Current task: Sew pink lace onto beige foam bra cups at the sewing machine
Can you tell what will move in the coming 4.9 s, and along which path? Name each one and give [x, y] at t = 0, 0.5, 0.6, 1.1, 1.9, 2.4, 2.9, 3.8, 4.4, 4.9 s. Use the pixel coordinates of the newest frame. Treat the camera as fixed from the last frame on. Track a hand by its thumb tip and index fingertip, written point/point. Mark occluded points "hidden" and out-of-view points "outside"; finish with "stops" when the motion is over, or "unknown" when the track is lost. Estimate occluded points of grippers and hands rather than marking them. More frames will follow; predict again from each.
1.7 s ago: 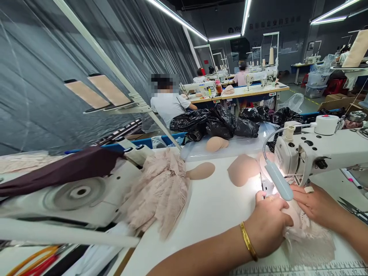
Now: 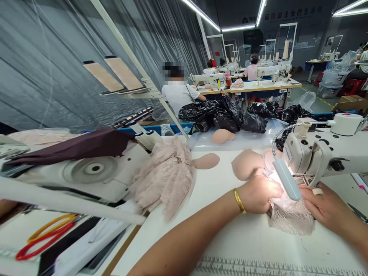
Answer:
beige foam cup with pink lace: [289, 207] [289, 205] [288, 204] [285, 197] [285, 197] [284, 195] [284, 195] [284, 195] [284, 193] [280, 186]
left hand: [266, 199]/[273, 202] [265, 199]/[276, 202] [265, 201]/[276, 201] [287, 234]/[274, 201] [264, 198]/[278, 201] [265, 194]/[278, 196] [268, 194]/[279, 193] [270, 194]/[280, 194] [276, 199]/[275, 200] [283, 208]/[275, 206]
right hand: [307, 197]/[297, 199] [307, 194]/[303, 201] [306, 198]/[297, 198] [303, 198]/[296, 202] [297, 198]/[286, 194] [299, 194]/[288, 188] [304, 191]/[298, 190] [305, 193]/[301, 192] [301, 204]/[292, 197] [299, 206]/[289, 205]

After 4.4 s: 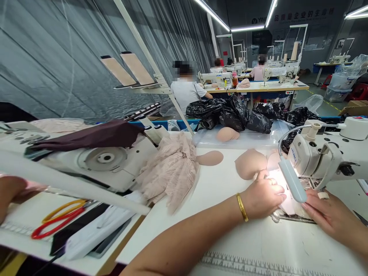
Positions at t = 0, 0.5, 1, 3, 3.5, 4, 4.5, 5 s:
beige foam cup with pink lace: [286, 195] [283, 188] [278, 174] [262, 214] hidden hidden hidden hidden
pink lace piece: hidden hidden hidden hidden hidden [147, 138] [258, 228] [265, 243]
black thread snips: [365, 223] [365, 223] [365, 223] hidden hidden outside [288, 271] [307, 263]
left hand: [278, 200]/[277, 201] [285, 209]/[277, 207] [272, 168]/[276, 168] outside [195, 166]/[188, 164] [148, 106]/[149, 102] [272, 249]/[273, 212] [245, 240]/[253, 197]
right hand: [304, 207]/[295, 200] [302, 209]/[292, 208] [301, 199]/[291, 190] [282, 239]/[267, 230] unknown

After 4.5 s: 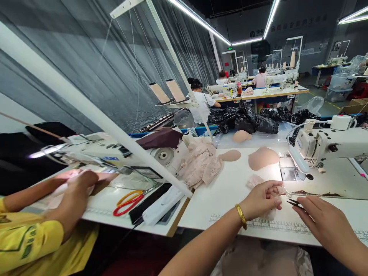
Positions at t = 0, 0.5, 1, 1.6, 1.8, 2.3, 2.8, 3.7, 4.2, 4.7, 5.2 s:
pink lace piece: [275, 196] [281, 200] [290, 203] [291, 219] [288, 216] [293, 218] [290, 214] [298, 224] [306, 242] [267, 176] [265, 175]
pink lace piece: [255, 183] [253, 204] [243, 189] stops
beige foam cup piece: [231, 156] [231, 156] [231, 156] [231, 156] [231, 156] [231, 156] [234, 151] [284, 193] [287, 218] [282, 180] [282, 175]
black thread snips: [297, 204] [309, 205] [330, 194] [342, 192] stops
left hand: [286, 206]/[285, 186] [267, 198]/[270, 175] [280, 206]/[282, 191] [300, 201]/[288, 197] [295, 191]/[286, 190] [248, 163]/[246, 155] [238, 150]/[236, 148] [273, 200]/[277, 196] [295, 214]/[286, 201] [284, 198]/[279, 195] [284, 186]/[283, 190]
right hand: [298, 208]/[296, 204] [307, 212]/[307, 210] [336, 206]/[332, 197] [301, 197]/[296, 201] [301, 193]/[301, 200] [297, 184]/[295, 187] [297, 183]/[294, 185] [299, 191]/[298, 186] [302, 198]/[296, 195] [295, 189]/[288, 191] [305, 187]/[295, 189]

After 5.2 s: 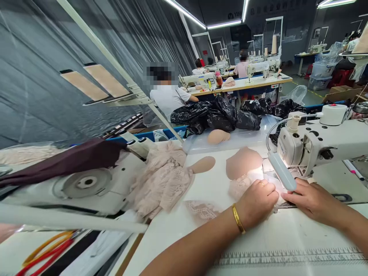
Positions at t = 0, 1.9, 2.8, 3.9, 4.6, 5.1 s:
pink lace piece: [247, 186] [249, 178] [263, 242] outside [291, 232] [291, 230]
beige foam cup piece: [267, 184] [274, 179] [281, 261] [299, 248] [285, 204] [284, 199]
left hand: [270, 198]/[269, 203] [274, 179]/[275, 179] [257, 223]/[265, 218] outside [274, 216]/[278, 217] [273, 212]/[275, 215]
right hand: [295, 197]/[283, 201] [295, 189]/[293, 194] [294, 251]/[293, 206] [302, 219]/[291, 222] [297, 189]/[287, 195] [297, 190]/[285, 191]

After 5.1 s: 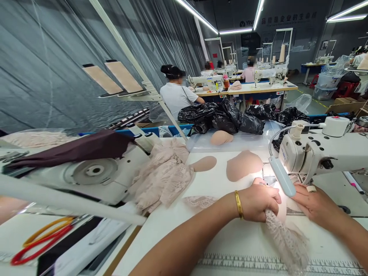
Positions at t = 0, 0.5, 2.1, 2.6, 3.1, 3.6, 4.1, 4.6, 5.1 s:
pink lace piece: [287, 238] [286, 223] [286, 195] [281, 195] [281, 196] [283, 195] [283, 195] [284, 195] [280, 194]
beige foam cup piece: [282, 205] [279, 197] [276, 187] [277, 189] [279, 197] [282, 198] [282, 197] [283, 198] [278, 189]
left hand: [270, 217]/[272, 221] [268, 204]/[269, 210] [274, 196]/[277, 199] [267, 197]/[275, 193] [268, 194]/[281, 189] [268, 197]/[274, 199] [270, 197]/[273, 197] stops
right hand: [296, 198]/[283, 198] [296, 204]/[284, 207] [302, 190]/[292, 188] [281, 194]/[278, 190] [290, 195]/[289, 195] [300, 194]/[283, 187] [301, 194]/[286, 188] [304, 191]/[295, 191] [300, 199]/[291, 199]

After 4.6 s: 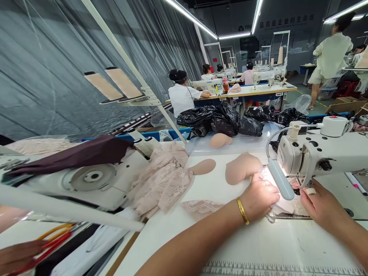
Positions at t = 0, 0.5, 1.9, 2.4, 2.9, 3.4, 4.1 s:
pink lace piece: [285, 199] [280, 197] [264, 175] stops
pink lace piece: [201, 208] [201, 208] [201, 208] [235, 216] [256, 248] [260, 249] [259, 231]
beige foam cup piece: [283, 201] [278, 192] [271, 173] stops
left hand: [270, 200]/[274, 202] [273, 200]/[274, 201] [215, 194]/[218, 185] [226, 214]/[223, 221] [250, 238]/[253, 223] [257, 229]/[257, 214] [235, 179]/[238, 162]
right hand: [305, 194]/[295, 194] [301, 202]/[292, 202] unknown

